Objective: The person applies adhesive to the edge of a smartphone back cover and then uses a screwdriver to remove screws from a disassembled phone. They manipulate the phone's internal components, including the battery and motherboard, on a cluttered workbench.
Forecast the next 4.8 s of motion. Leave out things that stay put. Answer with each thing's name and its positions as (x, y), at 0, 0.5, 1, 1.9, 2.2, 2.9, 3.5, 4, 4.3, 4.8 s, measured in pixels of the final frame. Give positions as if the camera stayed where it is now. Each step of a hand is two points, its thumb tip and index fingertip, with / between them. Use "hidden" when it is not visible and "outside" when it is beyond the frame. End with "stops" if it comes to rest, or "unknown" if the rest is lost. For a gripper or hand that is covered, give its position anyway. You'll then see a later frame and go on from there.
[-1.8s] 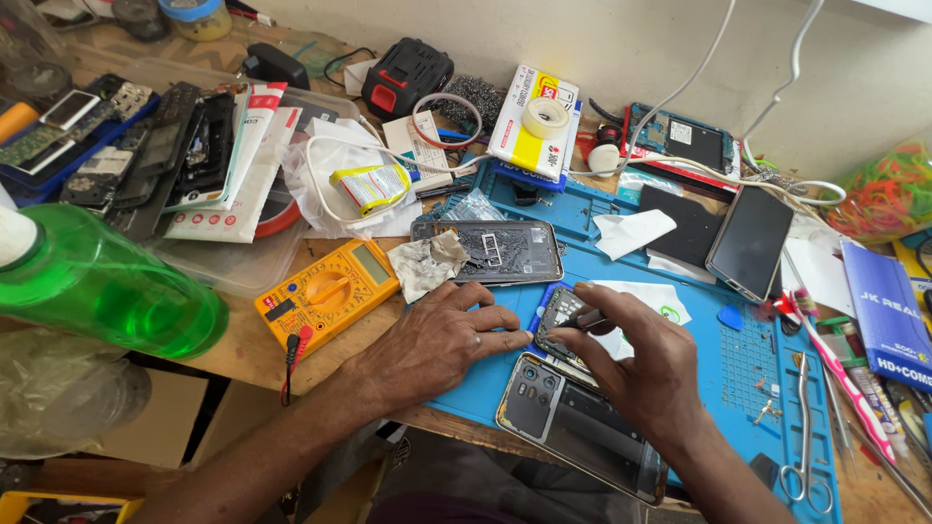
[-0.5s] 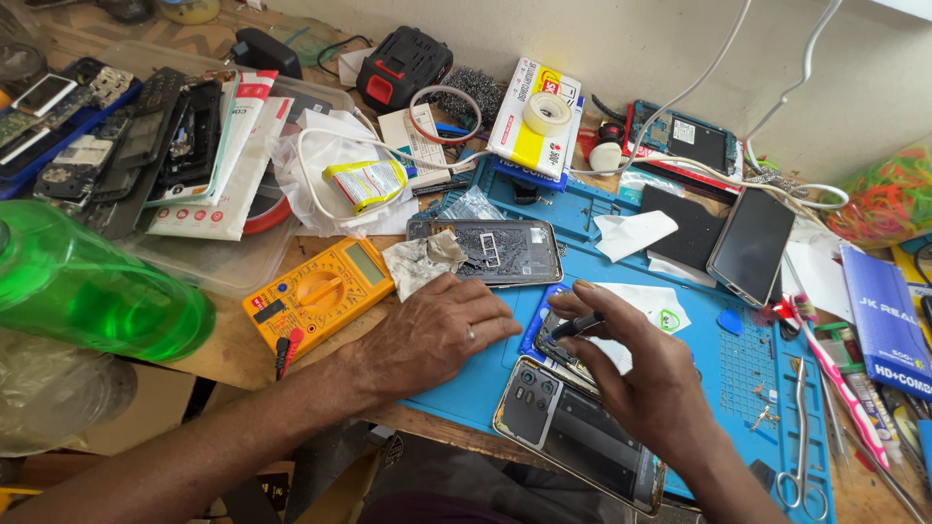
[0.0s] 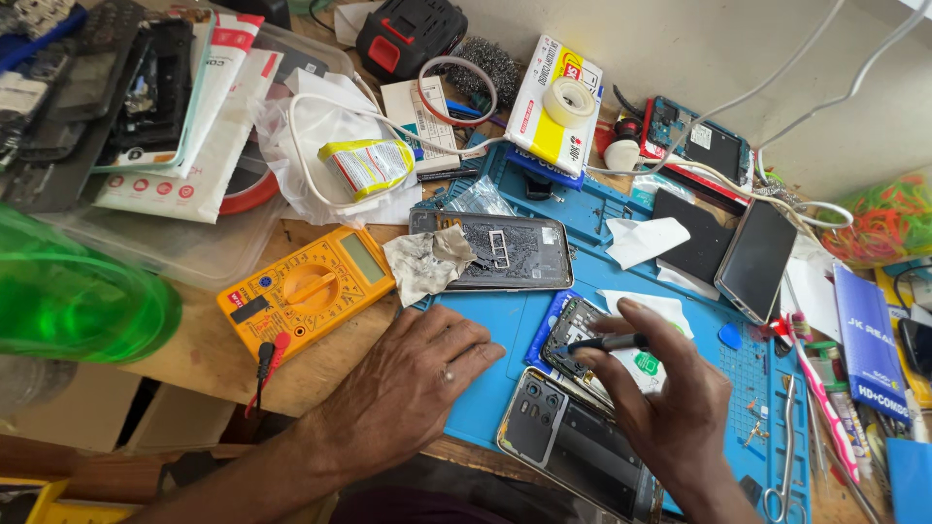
small dark precision screwdriver: (609, 342) (619, 340) (613, 338) (605, 347) (619, 349) (634, 379) (613, 378) (640, 374) (657, 371) (645, 377)
opened smartphone with exposed internals: (597, 358) (597, 358) (597, 358) (597, 358) (597, 358) (610, 390) (602, 378) (597, 350) (618, 388) (616, 383)
left hand: (464, 385)/(497, 349) (465, 384)/(495, 348) (471, 373)/(520, 344) (483, 362)/(536, 342) (494, 354)/(546, 336) (533, 364)/(575, 357) (520, 354)/(561, 349) (521, 357)/(562, 345) (526, 351)/(570, 327) (549, 348)/(575, 333)
right hand: (584, 359)/(625, 303) (590, 356)/(634, 300) (577, 352)/(617, 298) (578, 361)/(611, 301) (592, 366)/(645, 297) (631, 387)/(650, 350) (612, 386)/(591, 366) (594, 411)/(566, 373) (618, 391)/(626, 335) (608, 414)/(616, 333)

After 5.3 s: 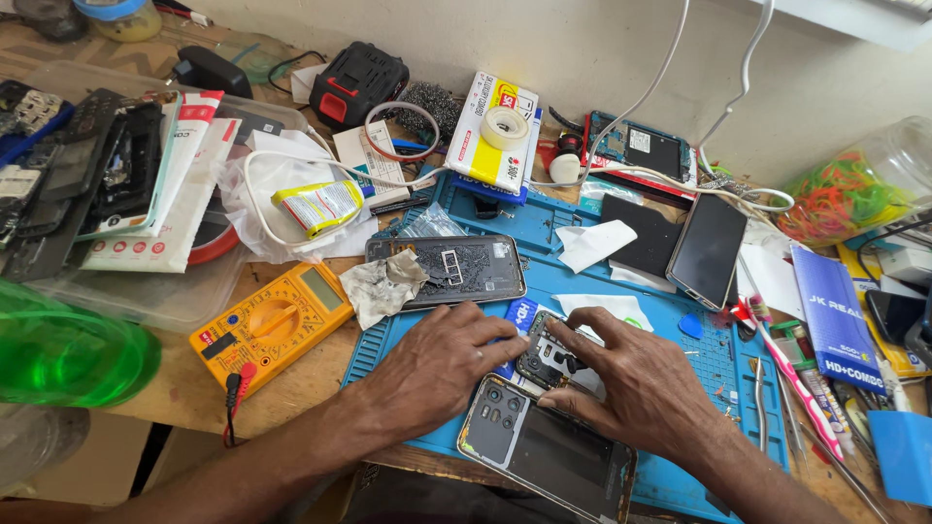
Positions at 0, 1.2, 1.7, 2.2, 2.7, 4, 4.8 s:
small dark precision screwdriver: hidden hidden hidden hidden hidden (864, 443) (684, 334)
right hand: (544, 403)/(543, 320) (538, 350)/(527, 319) unknown

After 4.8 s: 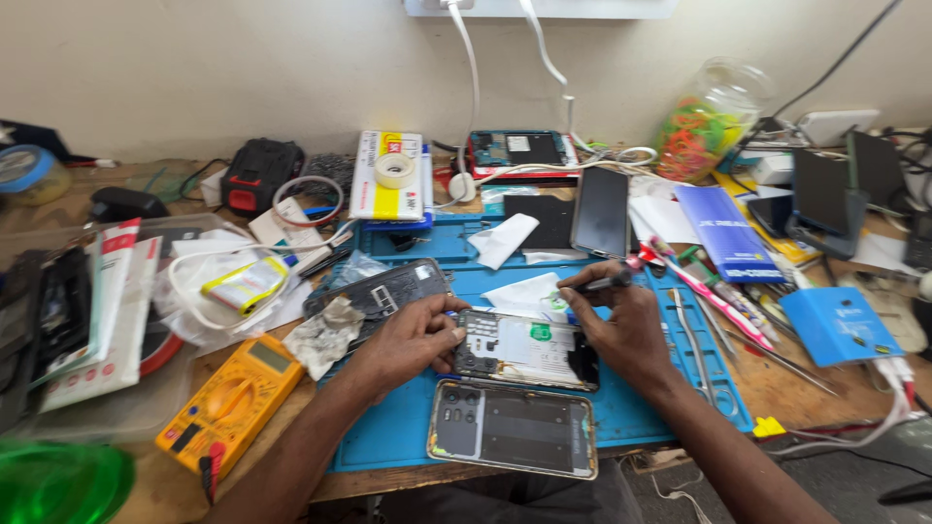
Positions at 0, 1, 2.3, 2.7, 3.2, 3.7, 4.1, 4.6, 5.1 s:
small dark precision screwdriver: (597, 282) (535, 291) (469, 303) (492, 303) (476, 302) (481, 298) (488, 297) (612, 259) (606, 268)
right hand: (567, 294)/(581, 283) (512, 308)/(545, 250) (470, 320)/(458, 263) (476, 327)/(468, 274) (457, 329)/(449, 270) (465, 327)/(456, 260) (473, 319)/(471, 254) (591, 262)/(628, 209) (585, 272)/(612, 225)

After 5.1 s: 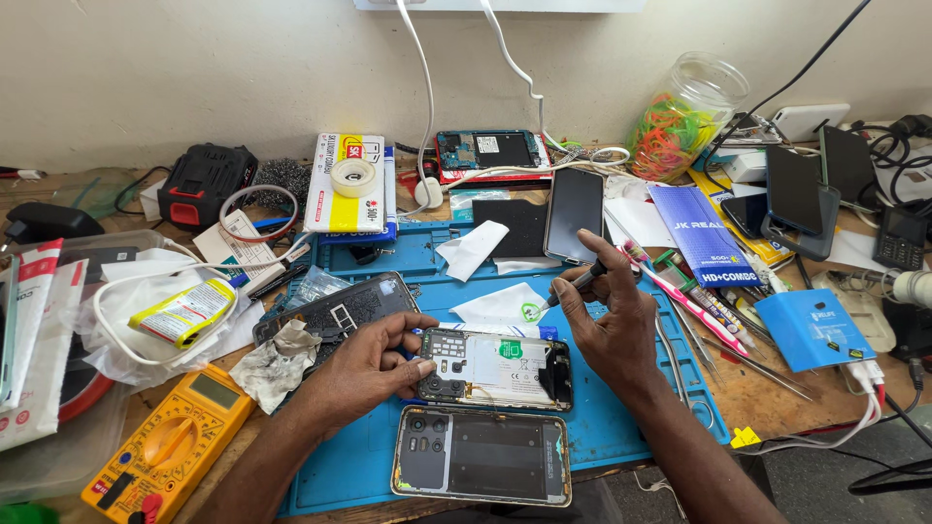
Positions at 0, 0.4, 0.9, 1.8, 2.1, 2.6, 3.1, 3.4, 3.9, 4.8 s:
small dark precision screwdriver: (580, 281) (579, 279) (470, 314) (473, 320) (471, 321) (467, 317) (428, 325) (421, 316) (436, 301) (487, 284)
right hand: (558, 285)/(585, 236) (565, 282)/(596, 229) (462, 326)/(475, 270) (469, 332)/(477, 280) (467, 334)/(476, 280) (455, 335)/(461, 279) (433, 343)/(410, 287) (421, 334)/(403, 270) (419, 328)/(406, 267) (466, 298)/(485, 230)

